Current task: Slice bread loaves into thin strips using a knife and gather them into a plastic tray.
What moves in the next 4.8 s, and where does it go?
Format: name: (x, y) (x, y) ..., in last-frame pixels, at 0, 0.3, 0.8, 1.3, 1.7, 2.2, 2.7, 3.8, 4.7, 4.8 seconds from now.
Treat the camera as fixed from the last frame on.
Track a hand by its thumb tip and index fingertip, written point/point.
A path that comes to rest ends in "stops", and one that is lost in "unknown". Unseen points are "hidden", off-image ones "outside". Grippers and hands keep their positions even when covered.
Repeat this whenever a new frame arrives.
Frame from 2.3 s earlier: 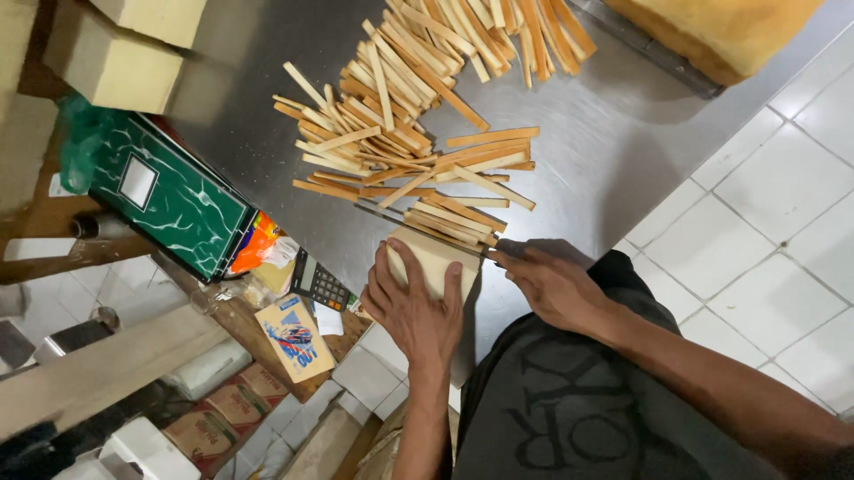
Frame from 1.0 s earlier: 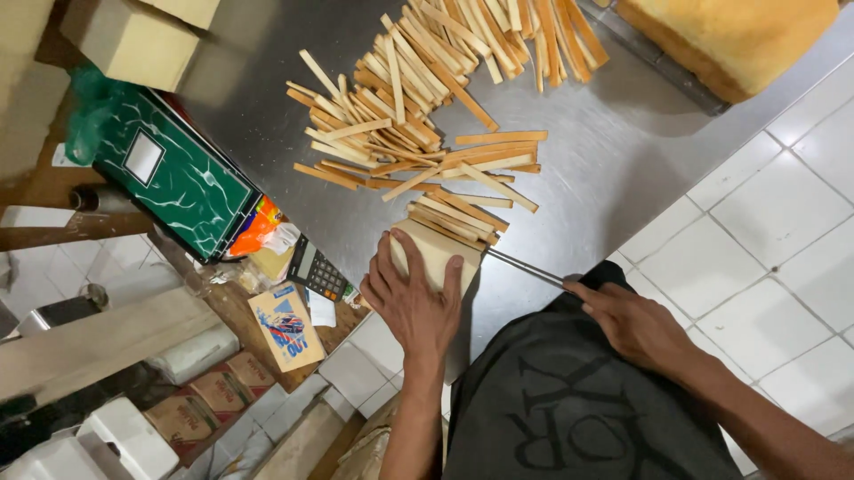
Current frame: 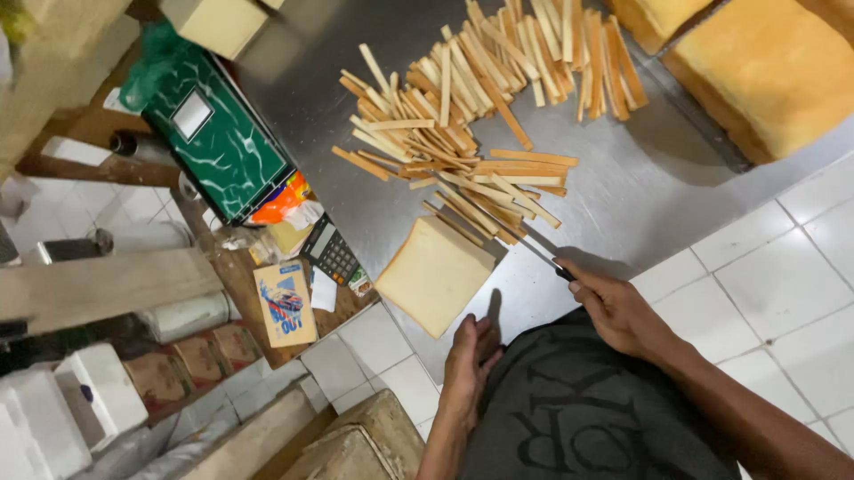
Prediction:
long serrated knife with black handle: (520, 235) (510, 223) (513, 223) (485, 269) (478, 270) (478, 266) (480, 269) (471, 261) (478, 263) (469, 257)
block of sliced white bread: (435, 273) (425, 275) (407, 257) (448, 285) (450, 279) (451, 277) (452, 278) (453, 269) stops
left hand: (458, 324)/(461, 322) (417, 308)/(439, 296) (347, 229)/(364, 228) (443, 261)/(428, 234) (445, 261)/(409, 232) (460, 264)/(419, 232) (461, 264)/(423, 234) (467, 265)/(432, 233) stops
right hand: (573, 290)/(561, 260) (573, 286)/(562, 254) (573, 295)/(559, 264) (558, 334)/(541, 295) (551, 336)/(532, 296) (551, 337)/(532, 294) (553, 336)/(533, 294) (543, 331)/(526, 289) (543, 324)/(526, 288) (538, 321)/(521, 283)

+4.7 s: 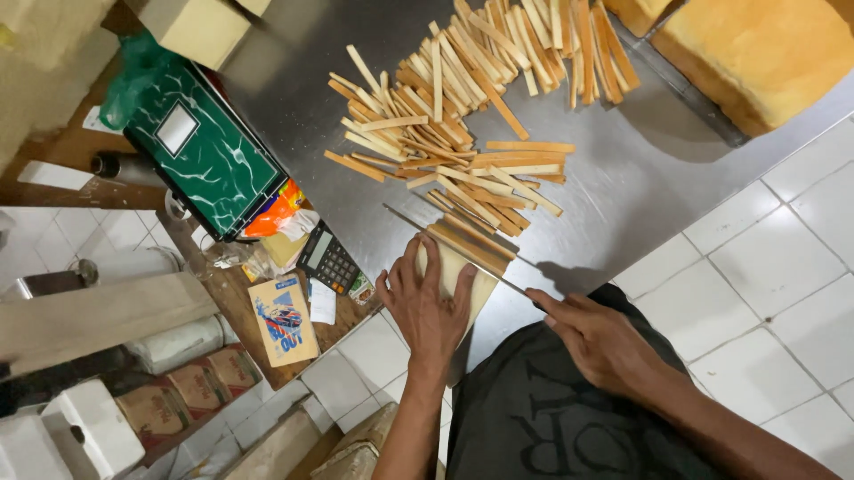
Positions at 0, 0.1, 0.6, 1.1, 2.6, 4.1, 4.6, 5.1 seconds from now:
long serrated knife with black handle: (480, 265) (471, 260) (464, 257) (458, 252) (472, 253) (480, 257) (488, 260) (495, 261)
left hand: (473, 267)/(432, 234) (472, 267)/(430, 236) (476, 270)/(429, 235) (479, 271)/(431, 234) (498, 281)/(433, 233) (502, 284)/(434, 238) stops
right hand: (552, 321)/(531, 286) (547, 318)/(526, 282) (543, 315)/(522, 277) (539, 312)/(515, 271) (544, 305)/(521, 270) (546, 300)/(525, 273) (560, 306)/(534, 278) (559, 304)/(539, 279)

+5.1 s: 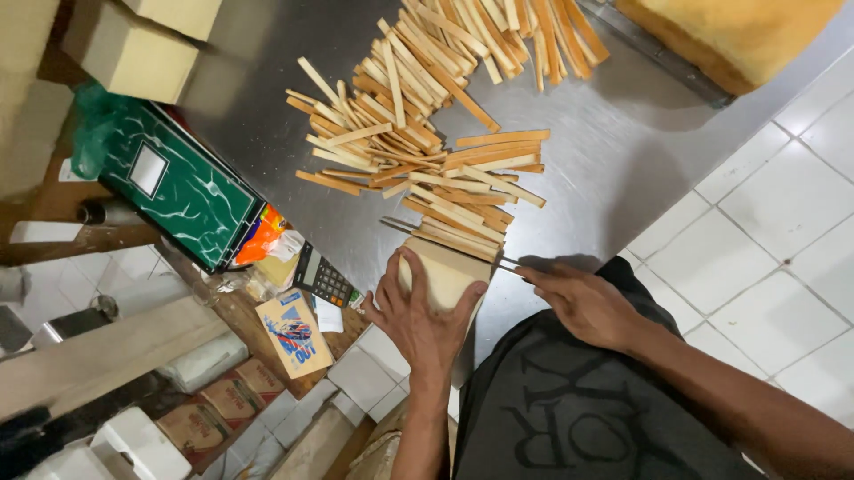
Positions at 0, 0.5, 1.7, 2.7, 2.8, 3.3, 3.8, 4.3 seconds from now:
long serrated knife with black handle: (475, 257) (476, 257) (501, 240) (488, 217) (487, 215) (472, 273) stops
block of sliced white bread: (446, 277) (445, 278) (437, 292) (396, 282) (396, 278) (434, 298) (433, 291) (434, 288)
left hand: (485, 286)/(410, 248) (484, 286)/(410, 248) (442, 328)/(371, 320) (329, 287)/(343, 275) (332, 262)/(363, 256) (427, 280)/(405, 246) (441, 282)/(393, 256) (453, 282)/(408, 254)
right hand: (545, 293)/(523, 270) (541, 293)/(519, 268) (561, 283)/(547, 255) (565, 280)/(544, 250) (563, 283)/(543, 252) (553, 326)/(532, 290) (548, 339)/(521, 301) (551, 341)/(525, 299)

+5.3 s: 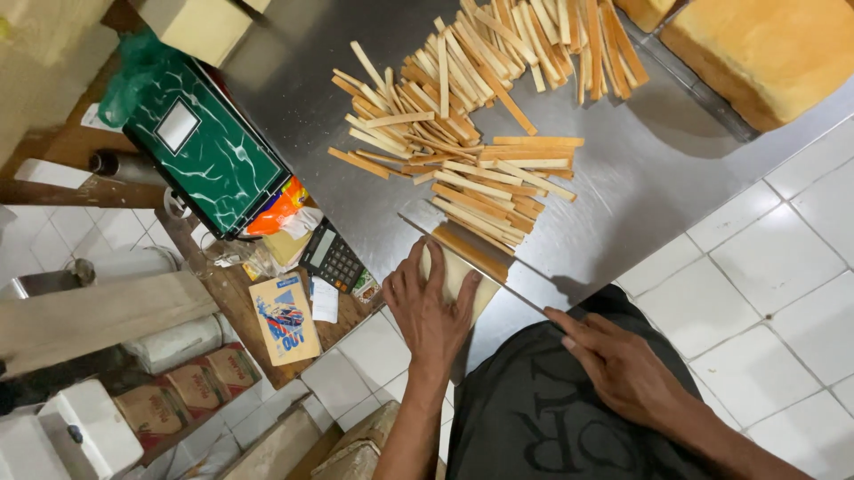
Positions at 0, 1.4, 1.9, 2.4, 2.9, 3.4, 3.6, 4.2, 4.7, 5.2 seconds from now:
long serrated knife with black handle: (496, 281) (502, 278) (505, 279) (507, 274) (511, 273) (514, 274) (484, 256) (497, 264) (501, 262) (514, 271)
block of sliced white bread: (455, 279) (461, 276) (463, 277) (466, 276) (469, 274) (473, 275) (471, 277) (476, 278) stops
left hand: (478, 272)/(437, 238) (487, 274)/(438, 234) (489, 273)/(441, 233) (509, 286)/(445, 235) (516, 289)/(449, 234) (516, 290)/(450, 235) stops
right hand: (564, 340)/(543, 298) (568, 343)/(546, 301) (565, 338)/(545, 300) (567, 332)/(546, 293) (568, 327)/(548, 293) (573, 330)/(553, 295) (548, 309)/(529, 276) (558, 319)/(539, 286) (562, 317)/(541, 289) (567, 323)/(549, 293)

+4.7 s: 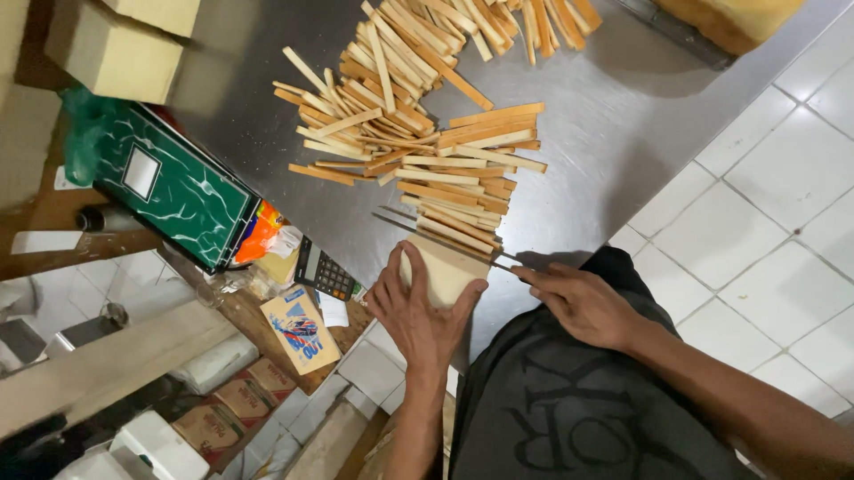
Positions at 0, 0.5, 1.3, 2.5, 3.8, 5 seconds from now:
long serrated knife with black handle: (470, 253) (485, 259) (520, 263) (547, 113) stops
block of sliced white bread: (443, 275) (446, 276) (442, 278) (453, 269) (476, 212) hidden
left hand: (486, 284)/(409, 243) (488, 285)/(412, 244) (484, 286)/(410, 247) (436, 295)/(441, 280) (418, 239)/(408, 200) unknown
right hand: (543, 296)/(518, 270) (549, 300)/(527, 273) (597, 318)/(575, 286) (473, 277)/(473, 229) (502, 189)/(486, 173) outside

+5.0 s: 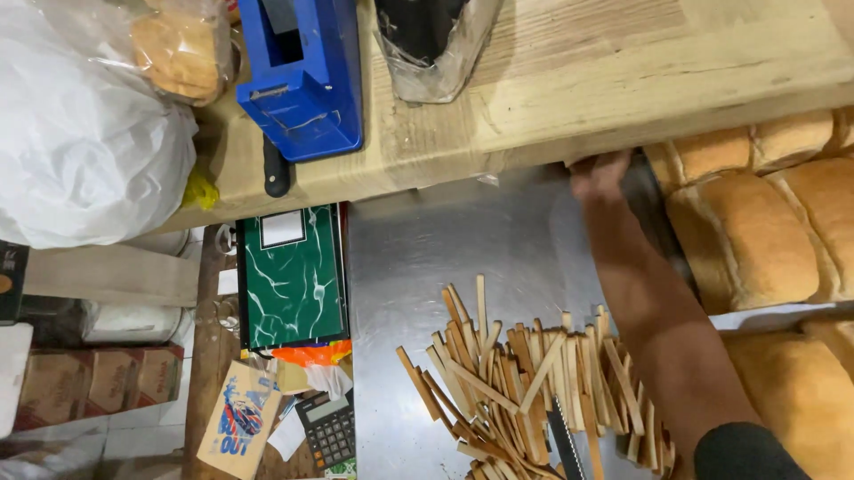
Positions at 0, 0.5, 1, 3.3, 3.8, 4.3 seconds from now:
right hand: (618, 122)/(602, 112) (629, 106)/(598, 96) (635, 143)/(620, 136) unknown

